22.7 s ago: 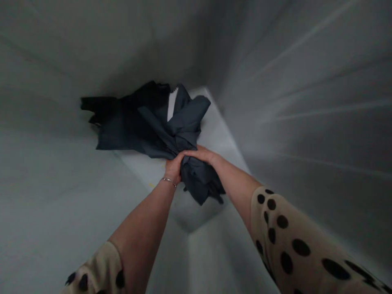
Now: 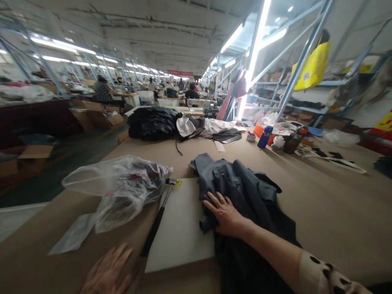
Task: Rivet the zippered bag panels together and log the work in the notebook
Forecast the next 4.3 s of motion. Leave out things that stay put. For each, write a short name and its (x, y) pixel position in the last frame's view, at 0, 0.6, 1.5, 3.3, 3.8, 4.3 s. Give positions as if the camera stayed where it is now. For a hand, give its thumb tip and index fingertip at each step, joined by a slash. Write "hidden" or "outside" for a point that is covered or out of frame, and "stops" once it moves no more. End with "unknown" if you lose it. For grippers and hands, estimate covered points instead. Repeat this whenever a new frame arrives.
bundle of dark gray zippered bag panels: (245, 204) (273, 214) (273, 214) (273, 214) (273, 214) (268, 213)
small black-handled hammer: (159, 214) (159, 214) hidden (231, 229) stops
right hand: (218, 228)/(203, 200) (249, 211)/(231, 196) (248, 209)/(235, 194) (266, 198)/(268, 195) (263, 205)/(257, 200) (271, 187)/(279, 195)

